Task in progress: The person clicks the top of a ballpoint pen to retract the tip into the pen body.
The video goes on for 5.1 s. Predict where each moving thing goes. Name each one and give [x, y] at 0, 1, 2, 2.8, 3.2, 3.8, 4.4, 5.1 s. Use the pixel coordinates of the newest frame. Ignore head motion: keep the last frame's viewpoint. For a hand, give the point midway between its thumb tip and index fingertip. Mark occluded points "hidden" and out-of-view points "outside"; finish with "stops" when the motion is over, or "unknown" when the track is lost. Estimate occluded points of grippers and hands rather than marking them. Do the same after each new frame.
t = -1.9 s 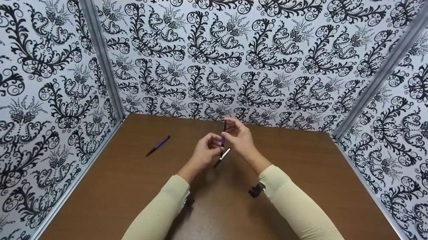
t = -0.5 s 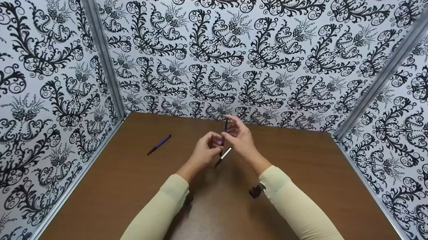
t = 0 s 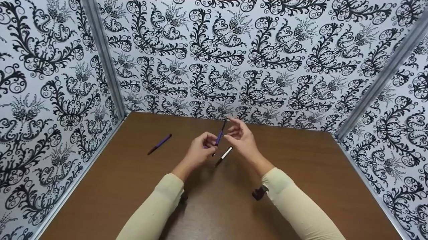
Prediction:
blue ballpoint pen: [219, 138] [210, 138] [195, 142] [188, 142] [186, 143] [182, 143] [180, 145] [179, 145]
left hand: [218, 146] [208, 147] [194, 149] [187, 148] [184, 148] [181, 148] [178, 148] [177, 149]
right hand: [229, 130] [232, 139] [230, 146] [231, 148] stops

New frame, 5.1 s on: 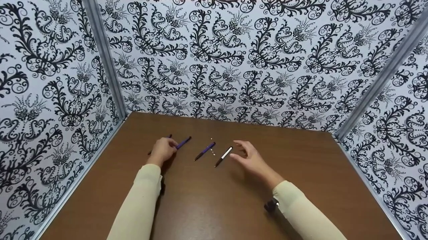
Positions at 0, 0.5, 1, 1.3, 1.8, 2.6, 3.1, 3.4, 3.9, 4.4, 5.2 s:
left hand: [178, 149] [179, 150] [180, 147] [188, 147] [197, 149] [196, 149] [195, 148] [197, 148] [198, 148] [200, 148] [204, 152]
right hand: [233, 150] [234, 150] [235, 149] [236, 149] [238, 149] [229, 146] [222, 142] [220, 140] stops

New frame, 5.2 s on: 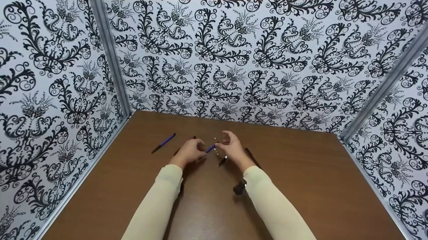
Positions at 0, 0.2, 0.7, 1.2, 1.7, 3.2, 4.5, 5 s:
blue ballpoint pen: [209, 151] [208, 151] [208, 151] [209, 151] [210, 148] [227, 143] [232, 145] [233, 146]
left hand: [207, 152] [208, 152] [208, 155] [208, 155] [207, 152] [225, 151] [233, 154] [234, 155]
right hand: [220, 140] [220, 140] [221, 140] [222, 140] [224, 139] [235, 135] stops

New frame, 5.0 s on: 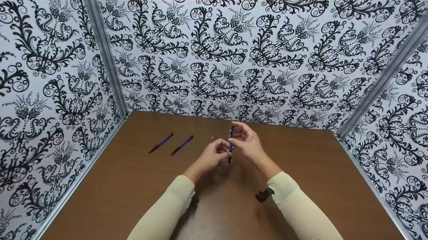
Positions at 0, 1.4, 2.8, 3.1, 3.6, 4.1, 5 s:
blue ballpoint pen: [231, 145] [231, 144] [230, 142] [228, 144] [224, 143] [220, 144] [211, 148]
left hand: [232, 154] [231, 152] [230, 152] [226, 152] [222, 152] [217, 153] [208, 154]
right hand: [231, 133] [231, 133] [233, 132] [234, 134] [237, 139] [238, 143] [241, 146]

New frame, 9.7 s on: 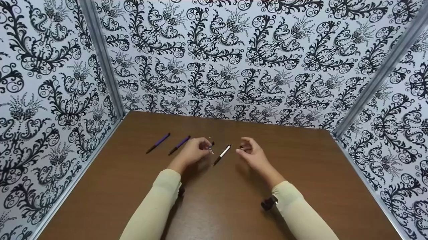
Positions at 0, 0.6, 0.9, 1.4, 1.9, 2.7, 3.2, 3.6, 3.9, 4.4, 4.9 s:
white and black ballpoint pen: [222, 155] [222, 155] [222, 155] [221, 155] [221, 155] [222, 155] [224, 148] [229, 145] [230, 145] [234, 144] [237, 144]
left hand: [212, 151] [218, 154] [220, 155] [223, 157] [223, 159] [222, 159] [224, 152] [229, 151] [230, 151] [234, 152] [236, 153]
right hand: [240, 147] [235, 145] [234, 144] [233, 144] [233, 144] [235, 144] [237, 142] [240, 138] [241, 136] [240, 134] [238, 134]

